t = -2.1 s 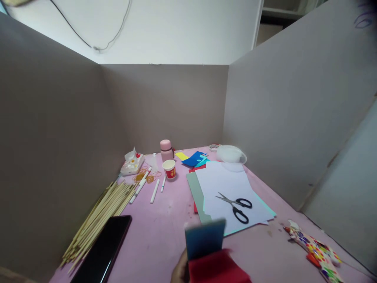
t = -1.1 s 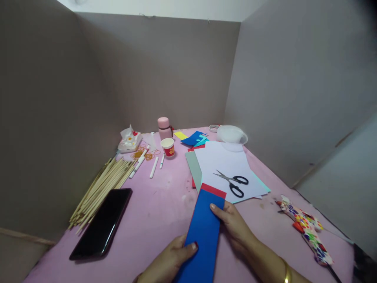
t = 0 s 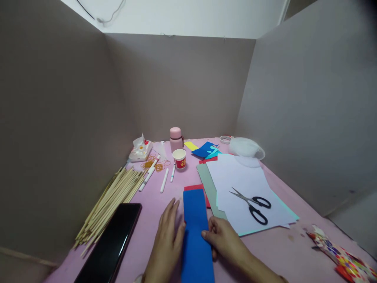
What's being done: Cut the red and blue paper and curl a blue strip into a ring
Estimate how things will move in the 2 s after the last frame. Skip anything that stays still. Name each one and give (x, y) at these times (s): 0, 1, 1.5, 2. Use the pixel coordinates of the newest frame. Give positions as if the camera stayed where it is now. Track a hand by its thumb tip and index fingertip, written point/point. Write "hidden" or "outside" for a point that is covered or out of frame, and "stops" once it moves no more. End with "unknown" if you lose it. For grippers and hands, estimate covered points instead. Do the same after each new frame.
blue paper strip: (196, 236) (194, 235) (211, 264) (227, 249)
left hand: (183, 219)/(179, 201) (195, 199)/(194, 192) (200, 216)/(200, 208) unknown
right hand: (203, 232)/(208, 233) (202, 234)/(205, 231) (216, 232)/(214, 228) (236, 230)/(229, 229)

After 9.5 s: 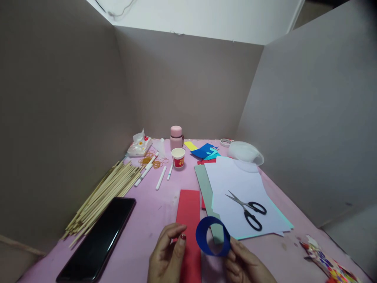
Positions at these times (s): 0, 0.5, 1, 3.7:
blue paper strip: (212, 237) (208, 245) (203, 235) outside
stack of red and other colored paper strips: (188, 224) (188, 224) (188, 224) (220, 267)
left hand: (185, 235)/(186, 230) (184, 235)/(186, 230) (198, 246)/(200, 251) outside
right hand: (231, 241)/(233, 254) (229, 243)/(231, 256) (225, 240)/(221, 251) outside

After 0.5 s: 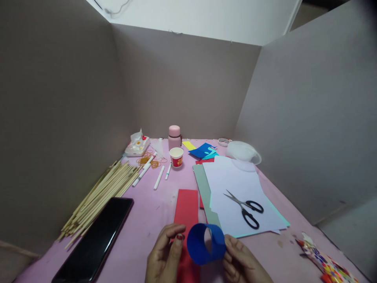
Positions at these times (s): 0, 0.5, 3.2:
blue paper strip: (206, 244) (201, 234) outside
stack of red and other colored paper strips: (186, 219) (186, 219) (217, 265)
left hand: (181, 235)/(184, 230) (196, 245)/(198, 250) outside
right hand: (226, 241)/(228, 254) (223, 238)/(219, 249) outside

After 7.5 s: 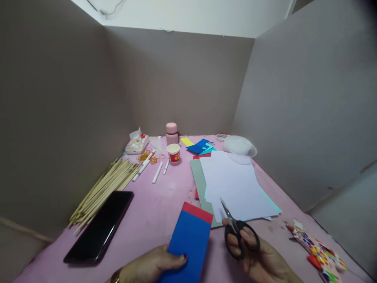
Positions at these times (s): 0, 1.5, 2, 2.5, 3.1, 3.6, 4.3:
blue paper strip: (187, 253) (187, 272) (194, 226) (207, 241) (207, 274) (202, 253) hidden
stack of red and other colored paper strips: (198, 213) (195, 257) (234, 192) (221, 202) (218, 210) (205, 235) (202, 248)
black-handled scissors: (236, 229) (229, 250) (255, 206) (245, 214) (248, 217) (248, 237) (221, 246)
right hand: (242, 230)/(228, 221) (213, 270)/(210, 241) (233, 205)/(241, 196) (225, 218)/(230, 206) (223, 224)/(231, 206) (214, 249)/(219, 223) (214, 255)/(211, 245)

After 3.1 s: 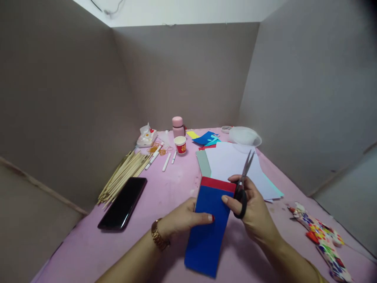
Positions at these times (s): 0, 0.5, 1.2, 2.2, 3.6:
blue paper strip: (208, 231) (203, 216) hidden (194, 208) hidden
stack of red and other colored paper strips: (218, 186) (207, 204) (205, 217) (187, 189) (204, 215)
black-handled scissors: (242, 186) (237, 196) (221, 214) (231, 187) (231, 188)
left hand: (215, 219)/(221, 210) (208, 219)/(214, 210) (209, 220)/(212, 217) (198, 212)/(199, 211) unknown
right hand: (222, 195)/(229, 182) (213, 211)/(217, 191) (216, 224)/(213, 216) (236, 196)/(227, 184) (207, 224)/(202, 207)

